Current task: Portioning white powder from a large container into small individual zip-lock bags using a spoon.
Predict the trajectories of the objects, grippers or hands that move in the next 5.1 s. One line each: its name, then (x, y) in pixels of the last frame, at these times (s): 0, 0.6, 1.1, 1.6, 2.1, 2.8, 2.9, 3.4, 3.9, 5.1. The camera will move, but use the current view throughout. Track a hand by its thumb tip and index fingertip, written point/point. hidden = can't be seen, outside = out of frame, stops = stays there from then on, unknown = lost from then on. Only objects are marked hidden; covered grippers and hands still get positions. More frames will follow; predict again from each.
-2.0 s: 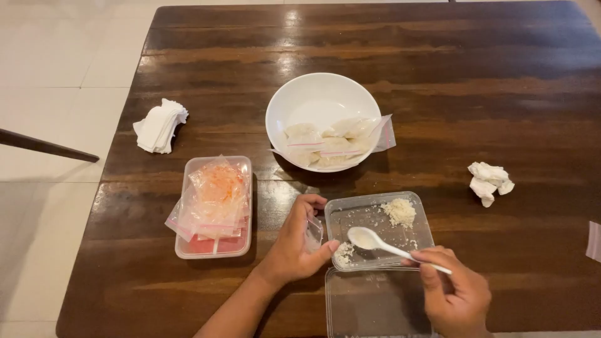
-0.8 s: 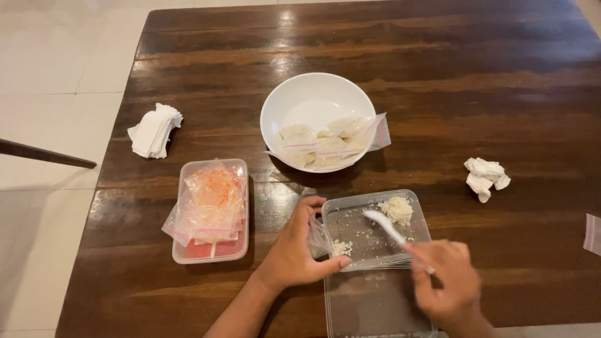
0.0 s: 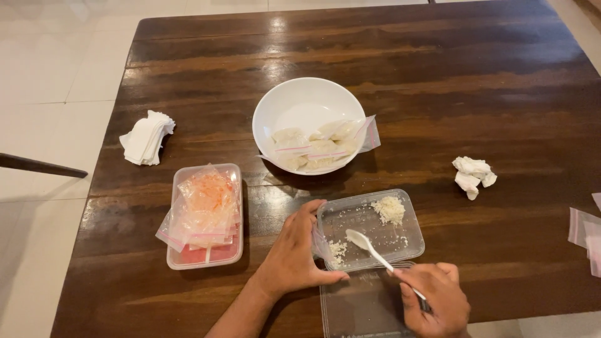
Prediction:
white plastic spoon: (377, 255) (366, 273) (436, 233) (430, 233) (423, 241) (393, 259) (385, 258) (379, 265) (364, 247) (381, 246)
small zip-lock bag: (321, 245) (322, 250) (319, 244) (287, 229) (276, 242) (325, 253) (328, 254) (329, 257) (330, 256) (316, 240)
left hand: (347, 281)/(324, 204) (348, 282)/(326, 204) (350, 281)/(321, 204) (289, 221)/(280, 211) (263, 220)/(279, 222) (355, 293)/(325, 214) (356, 293)/(326, 216) (356, 293)/(326, 219) (355, 293)/(327, 222) (342, 256)/(314, 236)
right hand: (403, 284)/(395, 273) (396, 300)/(384, 291) (457, 258)/(449, 251) (459, 256)/(450, 250) (462, 250)/(450, 244) (425, 267)/(409, 263) (413, 259)/(400, 262) (409, 262)/(399, 265) (389, 255)/(382, 252) (427, 260)/(414, 254)

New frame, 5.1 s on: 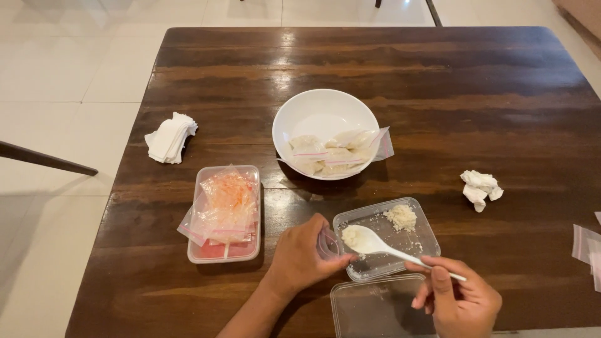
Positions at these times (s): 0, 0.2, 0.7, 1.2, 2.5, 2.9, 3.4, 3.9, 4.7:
white plastic spoon: (393, 252) (379, 257) (355, 268) (404, 250) (392, 241) (381, 259) (405, 259) (390, 265) (380, 241)
small zip-lock bag: (329, 244) (329, 246) (334, 247) (328, 247) (340, 254) stops
left hand: (354, 260)/(327, 240) (354, 263)/(326, 241) (356, 269)/(330, 247) (350, 260)/(328, 228) (366, 295)/(338, 219) (366, 298)/(338, 223) stops
right hand: (438, 266)/(424, 260) (416, 274)/(407, 266) (384, 288)/(370, 276) (434, 268)/(421, 262) (418, 257)/(401, 252) (414, 280)/(393, 275) (435, 269)/(417, 264) (410, 265)/(399, 265) (403, 245)/(392, 245)

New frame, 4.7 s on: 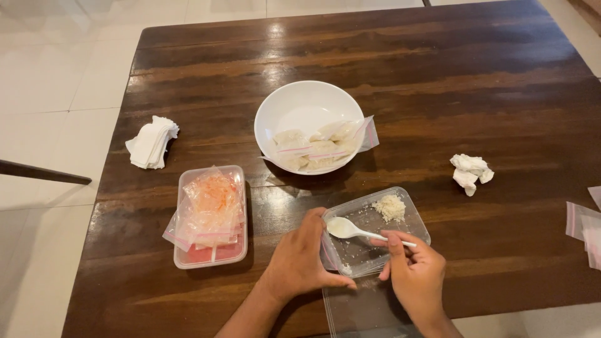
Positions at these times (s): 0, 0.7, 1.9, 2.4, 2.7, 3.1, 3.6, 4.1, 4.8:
white plastic spoon: (365, 234) (373, 245) (398, 232) (397, 222) stops
clear plastic lid: (377, 307) (377, 307) (377, 307) (381, 303) (380, 292) (382, 284) stops
small zip-lock bag: (329, 253) (314, 237) (305, 233) (301, 228) (328, 228) (395, 259) (394, 268) (394, 258) (376, 239)
left hand: (356, 290)/(326, 222) (343, 255)/(311, 228) (317, 239)/(294, 221) (295, 226)/(290, 215) (329, 225)/(317, 212) (398, 274)/(383, 243) (387, 261)/(378, 266) (382, 252)/(377, 257) (370, 230)/(364, 235)
right hand: (393, 236)/(382, 236) (414, 254)/(401, 249) (423, 240)/(452, 209) (397, 294)/(427, 246) (398, 273)/(425, 238) (418, 282)/(417, 257) (421, 269)/(414, 267) (418, 258)/(409, 261) (391, 230)/(391, 234)

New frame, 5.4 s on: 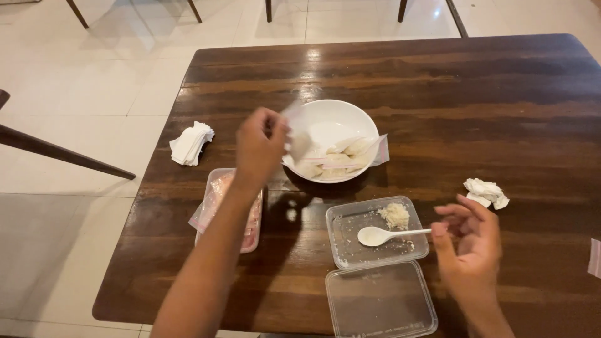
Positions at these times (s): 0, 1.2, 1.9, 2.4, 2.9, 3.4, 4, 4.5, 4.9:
small zip-lock bag: (296, 134) (288, 144) stops
small zip-lock bag: hidden hidden outside outside (439, 253) (412, 187) (403, 203) (393, 217) (391, 213)
left hand: (283, 121)/(285, 127) (295, 191)/(288, 187) (324, 233)/(318, 236) (337, 238)/(331, 242) (427, 258)/(414, 234) (425, 195)/(395, 203) (405, 216)/(394, 216) (392, 233)/(408, 194) (406, 232)/(400, 210)
right hand: (436, 226)/(458, 198) outside outside outside (447, 238)/(454, 226) (430, 193)/(424, 166) (424, 205)/(420, 193) (412, 205)/(415, 213) (401, 213)/(403, 215)

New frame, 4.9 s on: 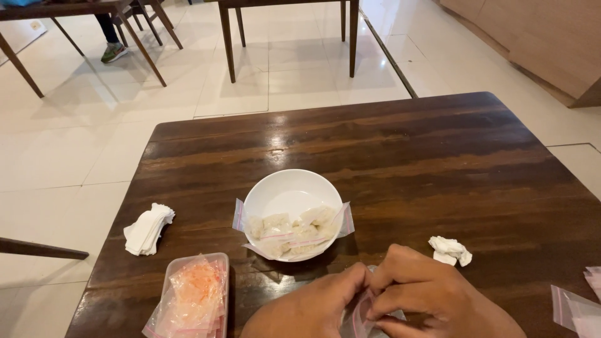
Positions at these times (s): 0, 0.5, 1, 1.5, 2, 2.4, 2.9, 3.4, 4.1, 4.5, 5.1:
white plastic spoon: (372, 310) (372, 310) (372, 310) (372, 310) (372, 310) (372, 310) (372, 310) (372, 310) (374, 304) (375, 312) (394, 309)
small zip-lock bag: (359, 315) (361, 302) (369, 307) (369, 275) (369, 274) (363, 269) (360, 261) (340, 277) (312, 268) (288, 305) (318, 322)
left hand: (375, 336)/(368, 303) (388, 336)/(373, 302) outside/(374, 296) (330, 261)/(332, 277) (333, 250)/(330, 256) (331, 259)/(328, 226) (320, 257)/(313, 219) (353, 308)/(340, 274) (341, 292)/(315, 264) (312, 315)/(290, 291) outside/(315, 292)
right hand: (367, 318)/(370, 319) (371, 315)/(370, 321) (380, 329)/(384, 337) (393, 300)/(372, 284) (386, 302)/(370, 289) (388, 307)/(370, 285) (391, 290)/(376, 279) (349, 298)/(348, 306) (391, 310)/(401, 288) (395, 319)/(395, 312) (419, 320)/(420, 322)

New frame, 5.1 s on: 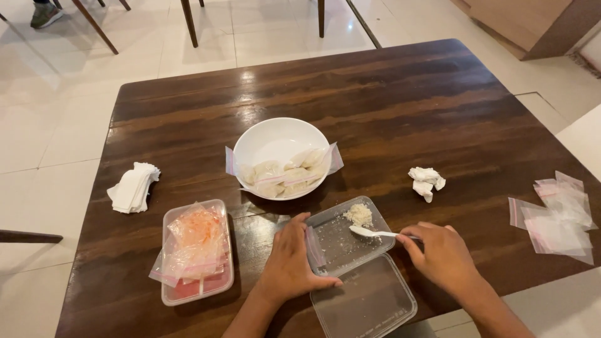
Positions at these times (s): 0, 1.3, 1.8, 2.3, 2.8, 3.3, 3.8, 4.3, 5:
white plastic spoon: (379, 234) (379, 225) (378, 229) (380, 230) (365, 240) (355, 245) (353, 248) (346, 249) (322, 234)
left hand: (342, 286)/(309, 224) (341, 285)/(311, 224) (337, 261)/(308, 231) (335, 260)/(307, 229) (336, 265)/(310, 233) (340, 273)/(312, 237) (340, 278)/(316, 240) (341, 281)/(318, 240) (327, 256)/(307, 234)
right hand: (402, 238)/(402, 240) (395, 235)/(395, 231) (395, 239)/(395, 235) (398, 239)/(397, 235) (387, 246)/(388, 243) (376, 248)/(377, 245) (375, 251)/(376, 247) (367, 253)/(366, 246) (319, 240)/(318, 235)

